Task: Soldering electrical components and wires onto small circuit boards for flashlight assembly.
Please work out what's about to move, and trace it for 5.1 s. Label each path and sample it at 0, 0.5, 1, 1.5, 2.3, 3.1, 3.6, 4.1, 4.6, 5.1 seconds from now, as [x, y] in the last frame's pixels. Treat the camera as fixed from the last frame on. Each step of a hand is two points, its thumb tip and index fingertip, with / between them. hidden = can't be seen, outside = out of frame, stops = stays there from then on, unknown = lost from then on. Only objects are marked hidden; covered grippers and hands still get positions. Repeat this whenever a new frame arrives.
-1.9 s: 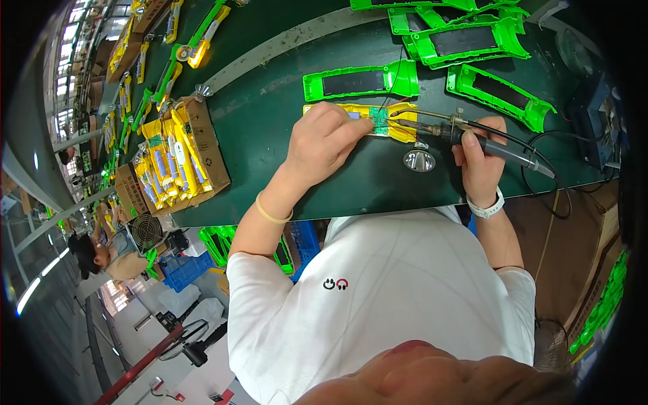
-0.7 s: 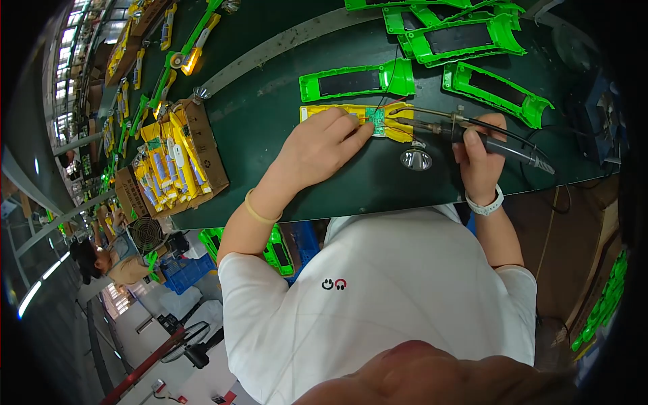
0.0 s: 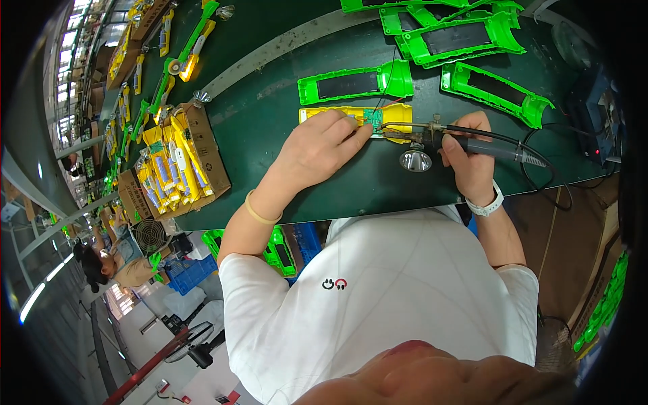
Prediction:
soldering iron with solder feeder: [461, 143] [480, 140] [493, 139] [474, 140] [458, 141] [501, 132] [501, 131] [470, 118] [481, 109] [471, 105]
yellow flashlight half with circuit board: [356, 123] [356, 122] [358, 122] [356, 122] [356, 123] [356, 122] [344, 117] [340, 123] [339, 122] [343, 134]
green flashlight shell: [356, 83] [356, 83] [356, 83] [356, 83] [356, 83] [362, 87] [363, 87] [368, 99] [370, 99] [375, 109]
left hand: [347, 143]/[368, 130] [347, 144]/[368, 129] [354, 135]/[364, 119] [349, 139]/[353, 120] [348, 139]/[362, 132] [381, 98]/[370, 69] [375, 97]/[372, 93] [375, 112]/[377, 104] [376, 112]/[377, 103] [385, 124]/[381, 116]
right hand: [442, 140]/[456, 132] [475, 133]/[482, 127] [495, 135]/[498, 128] [472, 137]/[479, 130] [439, 142]/[454, 133] [516, 137]/[516, 123] [510, 140]/[512, 121] [451, 116]/[465, 109] [469, 113]/[481, 96] [452, 100]/[463, 90]

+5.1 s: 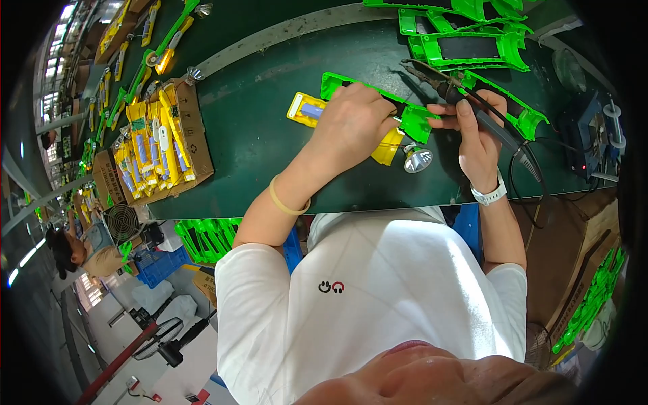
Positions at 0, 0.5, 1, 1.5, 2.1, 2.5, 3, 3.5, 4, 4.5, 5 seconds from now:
soldering iron with solder feeder: [476, 111] [471, 117] [430, 121] [483, 124] [567, 187] [568, 215] [534, 142] [541, 141] [577, 141] [584, 204] [555, 157]
yellow flashlight half with circuit board: [344, 126] [351, 133] [351, 133] [351, 133] [351, 133] [345, 141] [272, 27] [220, 11] stops
green flashlight shell: [378, 105] [382, 104] [366, 103] [385, 106] [382, 110] [375, 120] [288, 10] outside stops
yellow flashlight half with circuit board: hidden hidden hidden hidden hidden hidden hidden outside [395, 25] [504, 129] [367, 142]
green flashlight shell: [474, 50] [474, 50] [474, 50] [474, 50] [474, 50] [474, 50] [474, 50] [474, 50] [474, 50] [469, 45] [358, 75]
left hand: [388, 120]/[386, 112] [342, 105]/[342, 98] [334, 102]/[338, 99] [337, 99]/[339, 96] [336, 98]/[335, 97] [341, 104]/[348, 87] [284, 47]/[277, 26] outside [343, 47]/[339, 9] [475, 131]/[491, 107] [341, 156]/[343, 122]
right hand: [460, 104]/[470, 97] [456, 117]/[471, 105] [410, 120]/[425, 111] [495, 132]/[489, 117] [593, 237]/[568, 166] [592, 260]/[574, 177] [565, 174]/[517, 104] [552, 169]/[545, 132] [581, 184]/[580, 150] [582, 232]/[586, 199] [566, 190]/[565, 159]

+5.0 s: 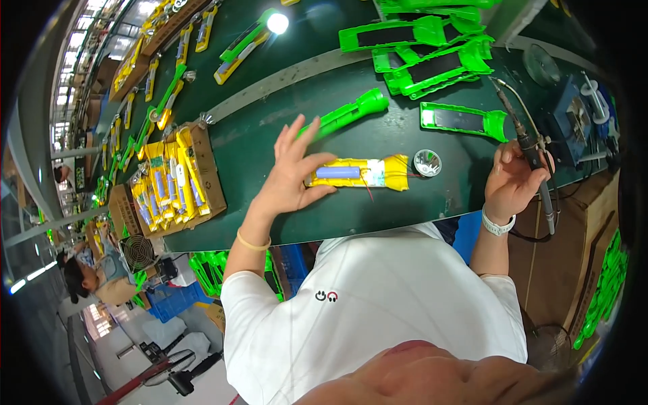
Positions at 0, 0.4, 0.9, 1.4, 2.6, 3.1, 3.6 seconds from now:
soldering iron with solder feeder: [530, 152] [500, 152] [445, 159] [434, 163] [431, 168] [438, 171] [429, 174]
yellow flashlight half with circuit board: [356, 173] [346, 159] [333, 153] [337, 152] stops
left hand: [335, 187]/[334, 158] [323, 172]/[323, 141] [342, 176]/[344, 168] [344, 167]/[344, 162] [339, 159]/[338, 153] [327, 173]/[328, 160] [331, 168]/[343, 159]
right hand: [546, 180]/[540, 151] [511, 159]/[508, 142] [445, 155]/[447, 146] [428, 161]/[434, 151] [424, 167]/[433, 159] [429, 167]/[437, 161] [417, 171]/[429, 165]

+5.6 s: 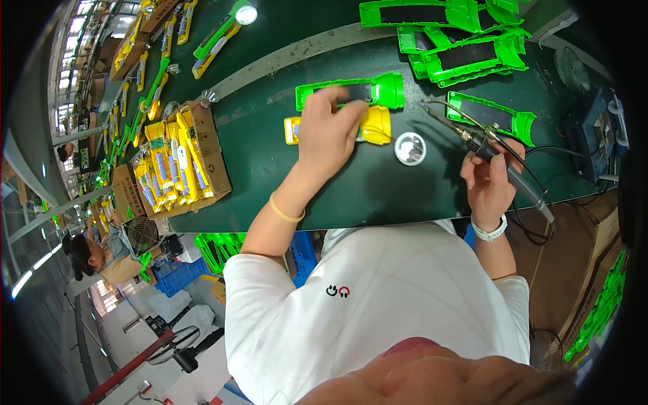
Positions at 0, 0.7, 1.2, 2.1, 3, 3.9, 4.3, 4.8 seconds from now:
soldering iron with solder feeder: [493, 157] [453, 144] [469, 143] [456, 128] [424, 134] [491, 132] [514, 152] [494, 154]
yellow flashlight half with circuit board: [338, 129] [333, 140] [334, 137] [342, 144] [339, 152] [339, 152] [339, 152] [339, 167]
green flashlight shell: [349, 94] [355, 117] [356, 117] [362, 126] [352, 123] [364, 126] [369, 128] [362, 159]
green flashlight shell: [491, 116] [491, 116] [491, 116] [491, 116] [491, 116] [483, 112] [429, 115] [428, 108]
left hand: [358, 112]/[362, 105] [358, 133]/[365, 123] [360, 129]/[364, 122] [371, 138]/[371, 134] [322, 116]/[323, 113] unknown
right hand: [498, 158]/[497, 142] [437, 142]/[452, 136] [462, 145]/[476, 137] [446, 125]/[457, 110] [408, 131]/[425, 126] [481, 122]/[488, 117] [518, 167]/[521, 139] [494, 160]/[494, 138]

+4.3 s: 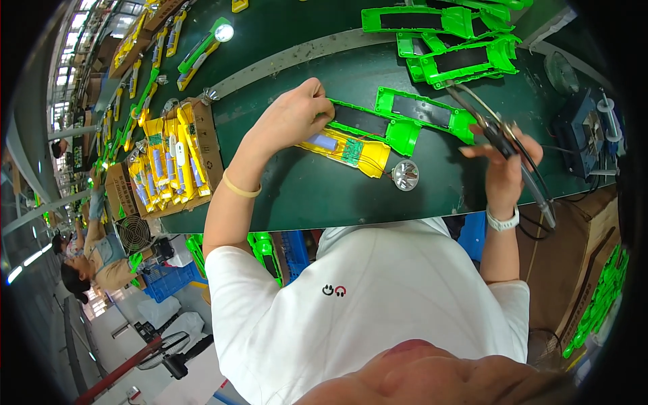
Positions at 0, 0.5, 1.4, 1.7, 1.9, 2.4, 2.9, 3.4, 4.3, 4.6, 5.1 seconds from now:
soldering iron with solder feeder: [506, 147] [487, 151] [454, 129] [453, 131] [461, 130] [487, 136] [485, 154] [453, 160] [451, 164] stops
yellow flashlight half with circuit board: [339, 149] [338, 163] [238, 52] stops
green flashlight shell: [370, 125] [362, 152] [248, 33] stops
green flashlight shell: [426, 113] [425, 108] [378, 103] [377, 109] [380, 112] [362, 104] stops
yellow flashlight half with circuit board: hidden hidden outside outside [319, 26] [367, 156] [355, 134] stops
left hand: [325, 118]/[328, 113] [323, 164]/[326, 136] outside outside [307, 64]/[293, 34] [315, 157]/[311, 123] [353, 139]/[357, 126] [357, 143]/[357, 137] [357, 138]/[356, 134] [361, 140]/[356, 129] [342, 150]/[349, 140]
right hand: [511, 159]/[512, 134] [488, 156]/[487, 136] [455, 137]/[451, 118] [451, 133]/[447, 118] [457, 126]/[452, 115] [500, 137]/[488, 120] [477, 154]/[489, 140] [440, 158]/[452, 149] [435, 162]/[448, 152] [441, 160]/[450, 151] [446, 161]/[455, 152]

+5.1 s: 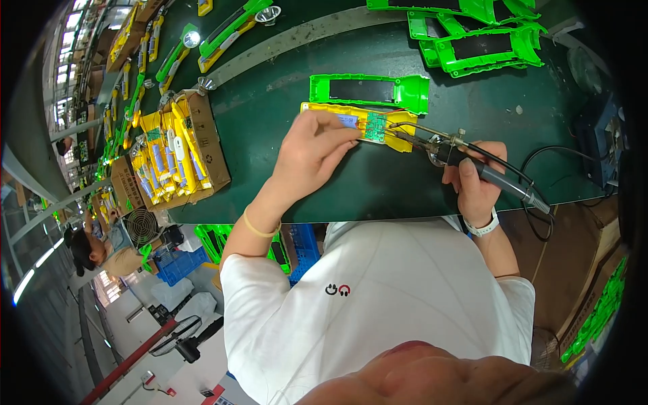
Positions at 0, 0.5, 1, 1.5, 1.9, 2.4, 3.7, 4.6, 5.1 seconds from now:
soldering iron with solder feeder: [471, 165] [468, 166] [470, 165] [513, 155] [521, 147] [488, 140] [482, 113] [486, 135] [435, 130]
green flashlight shell: [369, 91] [369, 91] [369, 91] [369, 91] [371, 91] [374, 102] [386, 110] [382, 114] [368, 111]
yellow flashlight half with circuit board: [358, 125] [361, 125] [360, 124] [360, 123] [360, 123] [338, 121] [358, 126] [348, 139] [348, 139]
left hand: [347, 143]/[355, 134] [352, 144]/[364, 133] [351, 143]/[365, 131] [383, 139]/[395, 129] [398, 121]/[398, 108] [374, 112]/[379, 105] [396, 119]/[391, 117] [349, 124]/[350, 112] [338, 103]/[340, 99]
right hand: [462, 161]/[472, 150] [452, 160]/[465, 152] [454, 162]/[465, 151] [523, 162]/[519, 145] [535, 154]/[529, 140] [478, 138]/[489, 127] [477, 115]/[480, 103] [470, 129]/[485, 119] [415, 128]/[431, 118]

